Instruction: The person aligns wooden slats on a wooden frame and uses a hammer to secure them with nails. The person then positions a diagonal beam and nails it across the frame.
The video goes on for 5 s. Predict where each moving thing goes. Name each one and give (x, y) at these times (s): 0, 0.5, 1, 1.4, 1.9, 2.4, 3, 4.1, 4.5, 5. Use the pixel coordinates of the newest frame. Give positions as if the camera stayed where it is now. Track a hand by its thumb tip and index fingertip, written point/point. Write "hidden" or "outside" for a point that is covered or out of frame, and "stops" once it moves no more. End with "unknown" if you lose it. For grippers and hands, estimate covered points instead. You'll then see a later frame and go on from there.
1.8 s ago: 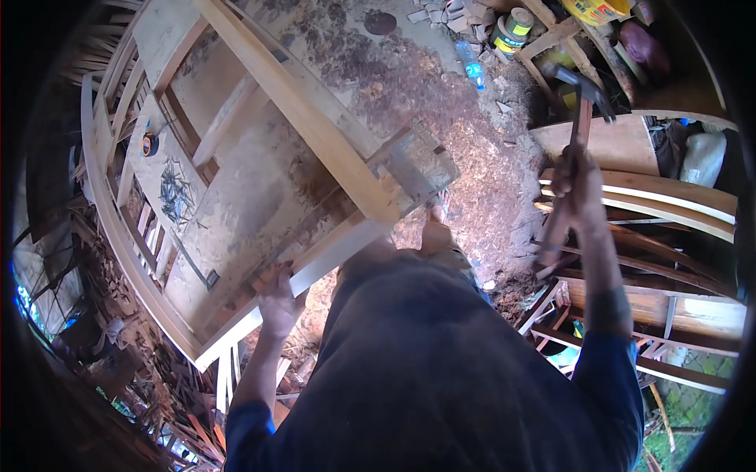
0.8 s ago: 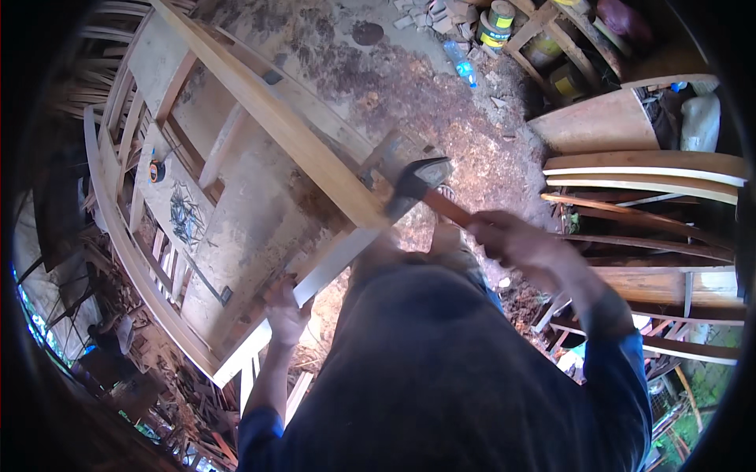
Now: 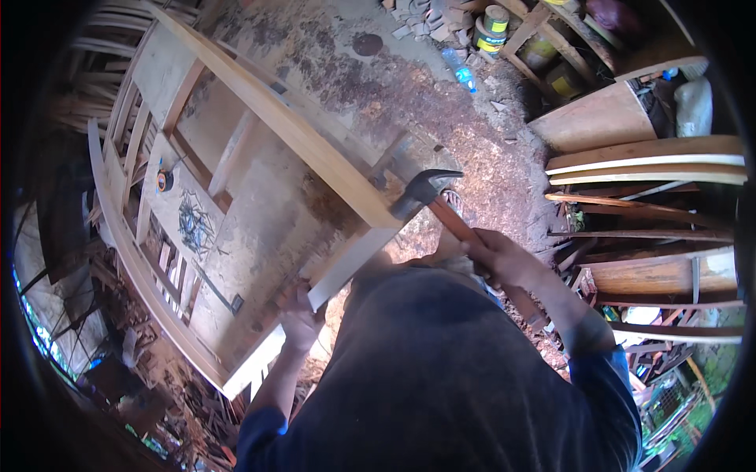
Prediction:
claw hammer with wooden handle: (455, 224) (458, 302) (388, 308) (386, 311) (407, 298) (441, 360) (398, 313) (439, 361) (432, 372) (395, 310)
long wooden beam: (260, 104) (225, 101) (242, 104) (252, 102) (248, 102) (237, 100) (250, 106) (248, 105) (251, 102) (249, 98)
short pale wooden beam: (310, 301) (324, 286) stops
left hand: (325, 296)/(308, 284) (353, 176)/(352, 139) (355, 192)/(359, 160) (357, 189)/(365, 155) (350, 188)/(358, 155) (346, 184)/(352, 150) (358, 196)/(361, 165) (350, 187)/(355, 157) (350, 185)/(356, 154) (349, 181)/(355, 150)
right hand: (463, 243)/(469, 255) (459, 310)/(444, 323) (384, 305)/(368, 310) (413, 343)/(397, 343) (397, 298)/(386, 301) (440, 355)/(426, 355) (383, 311)/(374, 315) (442, 352)/(430, 346) (444, 369)/(436, 360) (436, 342)/(424, 341)

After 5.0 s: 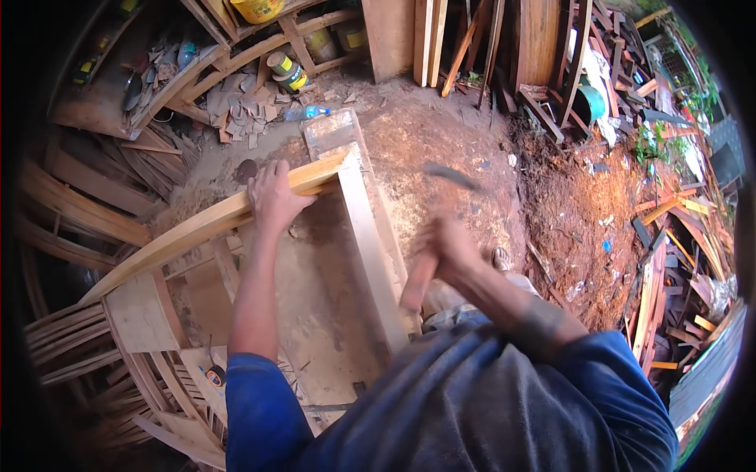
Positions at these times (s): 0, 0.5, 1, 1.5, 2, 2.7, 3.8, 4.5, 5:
claw hammer with wooden handle: (439, 221) (406, 208) (473, 190) (506, 184) (412, 208) (415, 168) (368, 114) (364, 55) (395, 144)
short pale wooden beam: (371, 260) (371, 260) (371, 260) (371, 260) (371, 260) (373, 264) (372, 272) stops
left hand: (309, 196)/(286, 171) (303, 197)/(282, 170) (302, 201)/(281, 178) (306, 202)/(283, 180) (308, 197)/(287, 173) (332, 201)/(324, 206) (330, 237)/(325, 232) (330, 227)/(325, 233) (329, 234)/(323, 236)
right hand: (490, 197)/(484, 207) (401, 201)/(400, 218) (468, 189)/(466, 205) (503, 174)/(494, 190) (411, 215)/(419, 232) (431, 183)/(436, 187) (381, 91)/(389, 95) (375, 72)/(377, 73) (420, 150)/(415, 147)

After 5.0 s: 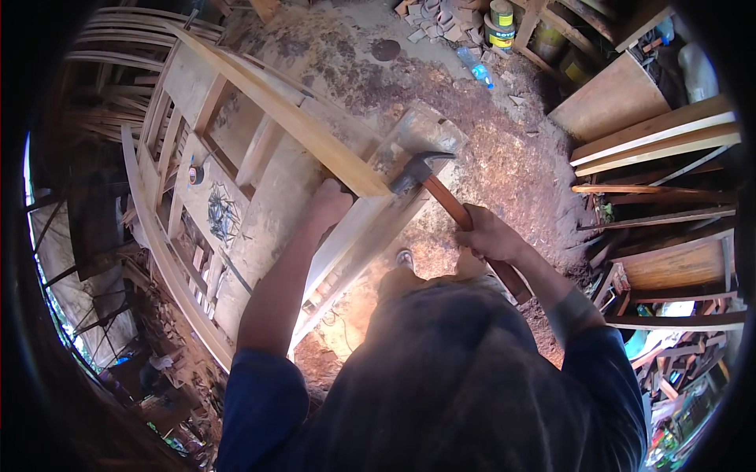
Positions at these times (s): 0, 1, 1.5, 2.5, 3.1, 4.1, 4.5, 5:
claw hammer with wooden handle: (452, 209) (478, 335) (468, 337) (401, 269) (482, 339) (440, 382) (393, 387) hidden
long wooden beam: (269, 100) (234, 116) (253, 113) (238, 110) (154, 302) stops
short pale wooden beam: (331, 250) (324, 261) (324, 261) (324, 261) (330, 250) (262, 347) (270, 337) (256, 351)
long wooden beam: (159, 254) (159, 254) (159, 254) (159, 254) (159, 254) (159, 254) (196, 313) (187, 339)
left hand: (344, 194)/(344, 186) (345, 159)/(353, 142) (342, 164)/(348, 143) (349, 176)/(343, 155) (366, 176)/(367, 172) (233, 361)/(230, 357) (221, 349)/(211, 344) (254, 366)/(247, 354)
right hand: (458, 238)/(461, 229) (491, 324)/(478, 329) (476, 331)/(465, 326) (400, 272)/(392, 283) (483, 328)/(478, 338) (443, 385)/(442, 387) (391, 389)/(391, 392) (359, 427)/(356, 427)

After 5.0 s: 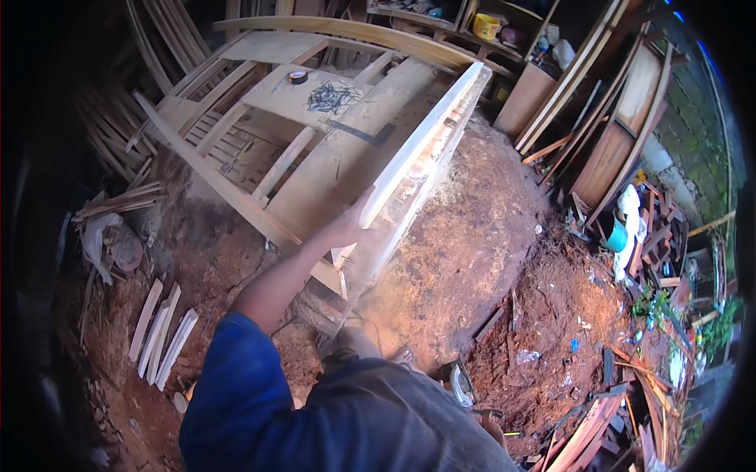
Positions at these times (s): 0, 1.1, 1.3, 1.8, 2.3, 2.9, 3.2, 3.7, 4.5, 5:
claw hammer with wooden handle: hidden (359, 412) (374, 406) (371, 411) (377, 384) (391, 305) (380, 293) (391, 293) (392, 314) (395, 319)
short pale wooden beam: (419, 142) (391, 174) stops
long wooden beam: (230, 195) (237, 202) (248, 204) (254, 185) (263, 181) (270, 185) stops
left hand: (371, 227)/(372, 190) (304, 273)/(316, 251) (303, 270)/(315, 251) (305, 237)/(319, 219) (315, 235)/(345, 245) (314, 237)/(347, 253) (315, 236)/(347, 253) (314, 238)/(348, 253) (313, 239)/(345, 254) (310, 236)/(342, 251)
right hand: (477, 409)/(473, 414) (355, 405)/(350, 408) (370, 402)/(364, 406) (364, 409)/(361, 412) (368, 384)/(366, 390) (377, 312)/(374, 318) (367, 301)/(364, 307) (377, 302)/(370, 309) (393, 327)/(385, 334) (406, 335)/(395, 341)

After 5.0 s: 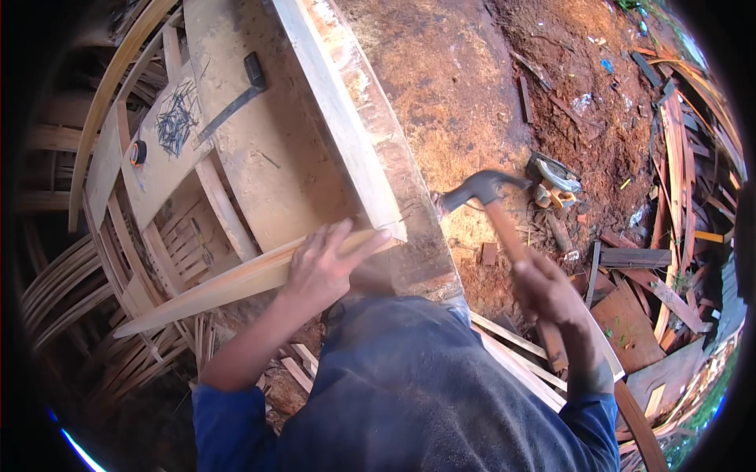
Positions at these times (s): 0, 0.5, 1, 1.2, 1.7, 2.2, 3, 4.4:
claw hammer with wooden handle: (508, 236) (598, 204) (619, 213) (463, 268) (459, 266) (581, 197) (613, 205) (365, 359)
short pale wooden beam: (337, 109) (337, 109) (337, 109) (337, 109) (337, 109) (337, 109) (337, 109) (272, 63)
long wooden beam: (248, 280) (241, 289) (238, 292) (238, 290) (238, 290) (249, 285) (250, 286) (247, 304)
left hand: (337, 260)/(384, 238) (341, 259)/(383, 236) (333, 257)/(352, 227) (324, 262)/(319, 230) (326, 265)/(318, 238) (327, 263)/(319, 231) (324, 263)/(313, 232) (381, 132)/(366, 123)
right hand: (537, 248)/(528, 257) (597, 221)/(587, 237) (604, 224)/(592, 238) (500, 279)/(493, 284) (458, 298)/(455, 296) (564, 208)/(554, 224) (591, 205)/(578, 209) (370, 356)/(358, 353)

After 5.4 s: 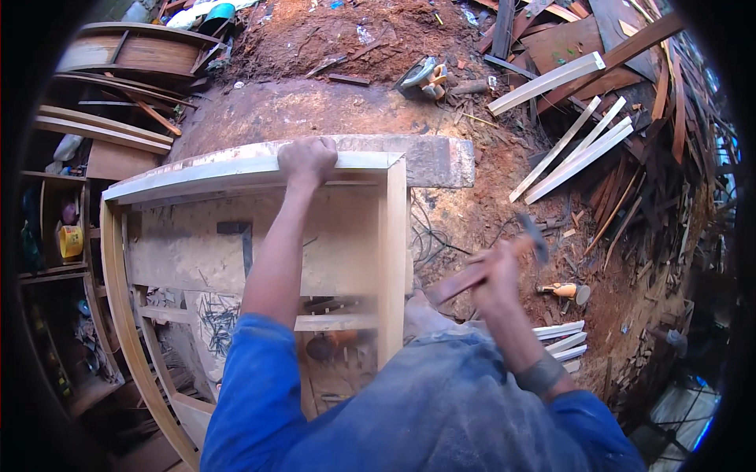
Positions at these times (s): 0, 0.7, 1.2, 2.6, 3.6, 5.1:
claw hammer with wooden handle: (502, 257) (527, 246) (424, 221) (417, 209) (496, 207) (392, 58)
short pale wooden beam: (242, 171) (243, 171) (238, 168) (233, 170) (227, 180) (233, 150)
left hand: (322, 139)/(313, 152) (311, 140)/(299, 153) (305, 137)/(293, 150) (301, 137)/(292, 149) (289, 144)/(281, 155) (260, 134)/(232, 159)
right hand: (516, 234)/(500, 244) (519, 231)/(509, 238) (432, 219)/(425, 228) (434, 210)/(427, 221) (485, 209)/(473, 218) (418, 74)/(407, 68)

